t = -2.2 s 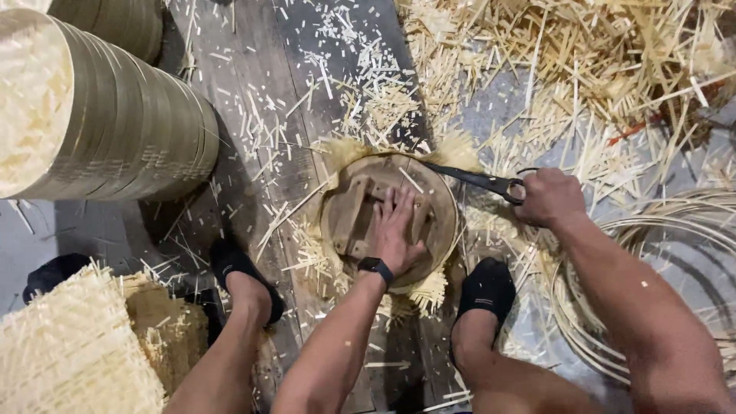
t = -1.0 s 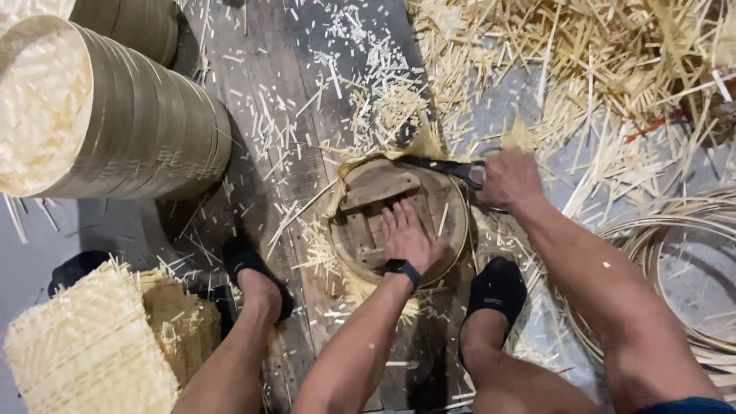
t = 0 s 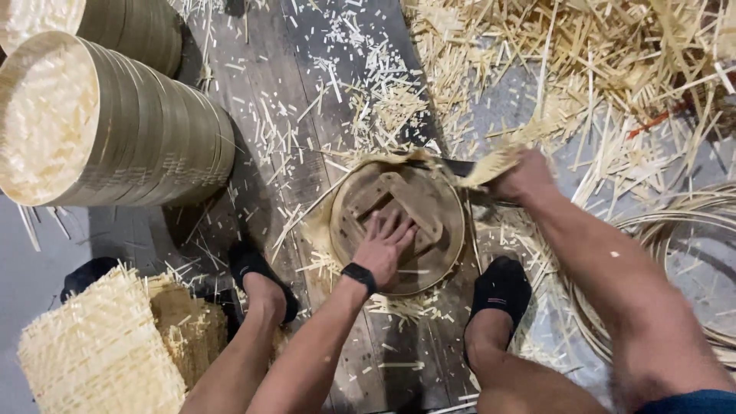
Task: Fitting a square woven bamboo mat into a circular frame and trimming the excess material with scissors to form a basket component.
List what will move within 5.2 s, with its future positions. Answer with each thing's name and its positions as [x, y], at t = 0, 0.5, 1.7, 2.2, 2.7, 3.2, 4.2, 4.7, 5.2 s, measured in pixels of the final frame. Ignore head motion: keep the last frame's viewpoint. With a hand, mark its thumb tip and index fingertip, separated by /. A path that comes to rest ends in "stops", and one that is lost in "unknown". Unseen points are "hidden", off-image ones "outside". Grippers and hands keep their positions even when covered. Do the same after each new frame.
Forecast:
black scissors: [462, 169] [459, 175] [481, 178] [477, 175] [488, 165] [495, 151] [597, 132] [526, 183] [526, 183]
round wooden mold: [397, 225] [394, 226] [391, 227] [389, 221] [387, 228] [392, 227] [392, 236] [404, 245] [401, 241]
round woven bamboo tray: [397, 227] [394, 228] [391, 229] [389, 223] [387, 230] [392, 228] [391, 237] [402, 245] [399, 241]
woven bamboo offcut strip: [483, 169] [482, 168] [494, 168] [490, 157] [498, 158] [493, 141] [579, 71] hidden hidden
left hand: [390, 252]/[414, 224] [441, 242]/[398, 201] [428, 266]/[397, 207] [427, 263]/[406, 214] [402, 288]/[407, 231] [394, 278]/[410, 235] [407, 221]/[404, 217] [440, 175]/[426, 174] [430, 162]/[417, 165]
right hand: [488, 177]/[496, 172] [484, 182]/[489, 175] [510, 196]/[532, 199] [512, 192]/[525, 193] [526, 190]/[530, 178] [513, 170]/[517, 168] [566, 167]/[582, 174] [464, 236]/[471, 231] [460, 235]/[466, 237]

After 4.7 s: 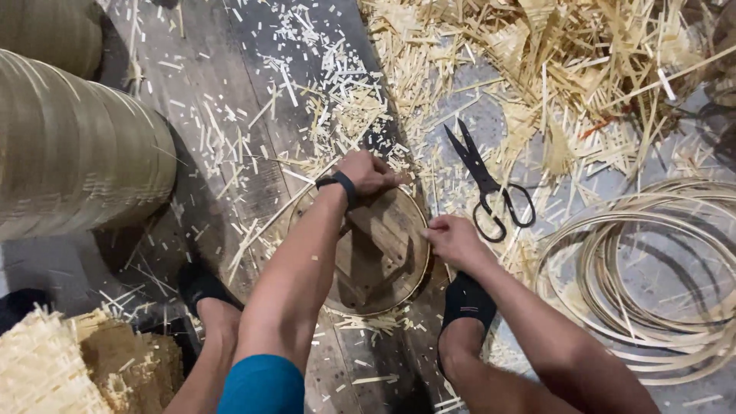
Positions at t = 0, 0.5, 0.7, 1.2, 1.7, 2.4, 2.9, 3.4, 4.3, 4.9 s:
round wooden mold: [366, 246] [363, 242] [358, 234] [361, 235] [366, 219] [361, 213] [362, 206] [382, 214] [364, 212] [364, 212]
round woven bamboo tray: [363, 246] [360, 242] [357, 234] [359, 236] [362, 221] [360, 216] [362, 209] [361, 207] [334, 211] [308, 150]
left hand: [399, 172]/[385, 170] [388, 159]/[376, 161] [316, 185]/[307, 187] [298, 195]/[294, 198] [310, 253]/[308, 255] [349, 274]/[341, 278] [338, 260]/[332, 266] [351, 246]/[328, 215] [254, 175]/[254, 181] [304, 234]/[316, 213]
right hand: [426, 232]/[432, 226] [422, 231]/[428, 232] [422, 246]/[429, 246] [423, 247]/[431, 246] [432, 227]/[434, 226] [435, 232]/[435, 237] [472, 191]/[465, 190] [414, 191]/[367, 185] [447, 245]/[436, 250] [438, 254]/[448, 262]

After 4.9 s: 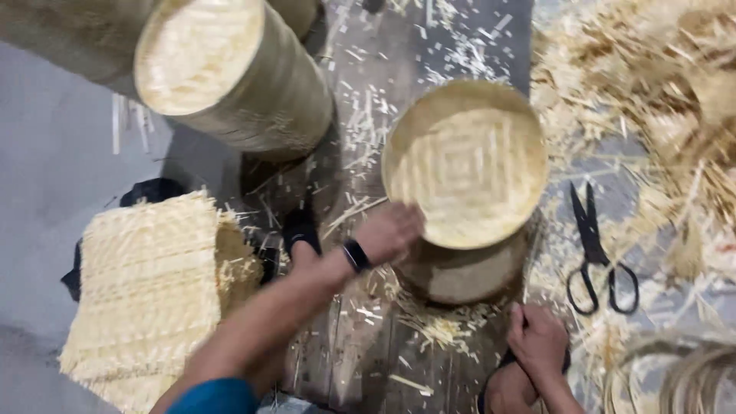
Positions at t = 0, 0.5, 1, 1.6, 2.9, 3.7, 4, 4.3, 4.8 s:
round woven bamboo tray: [463, 164] [171, 36] [169, 39] [172, 87] stops
square woven bamboo mat: [144, 293] [144, 293] [144, 293] [139, 306] [460, 239] [452, 231] [503, 249] [462, 229] [454, 228]
left hand: [404, 233]/[424, 220] [208, 99]/[216, 82] [215, 103]/[215, 89] [219, 292]/[181, 287] [424, 316]/[449, 292] [390, 234]/[379, 236] [480, 315]/[482, 313] [396, 234]/[391, 226] [393, 233]/[379, 232]
right hand: [517, 307]/[523, 318] [515, 311]/[526, 324] [520, 309]/[528, 318] [518, 309]/[528, 319] [578, 258]/[545, 259] [454, 273]/[460, 235] [457, 279]/[461, 240] [459, 273]/[467, 236] outside

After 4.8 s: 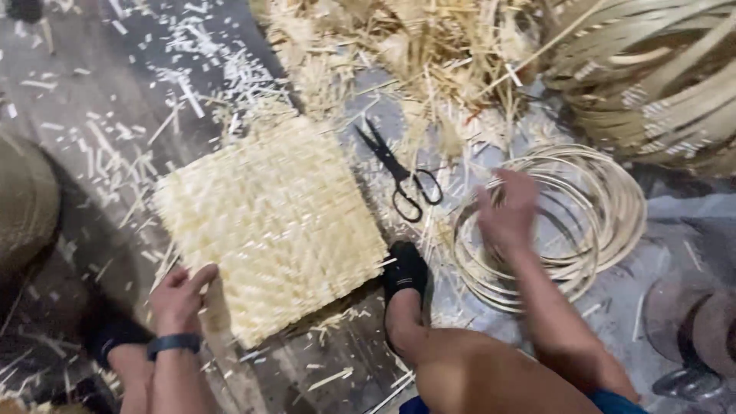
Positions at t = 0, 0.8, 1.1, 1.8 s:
square woven bamboo mat: [271, 228] [265, 220] [274, 221] [277, 264]
thin bamboo hoop: hidden [593, 189] [627, 138] [274, 174]
left hand: [214, 269]/[199, 276] [205, 261]/[187, 268] [212, 259]/[178, 260] [120, 225]/[153, 225]
right hand: [482, 194]/[499, 176] [669, 207]/[670, 210] [711, 176]/[707, 177] [363, 141]/[352, 100]

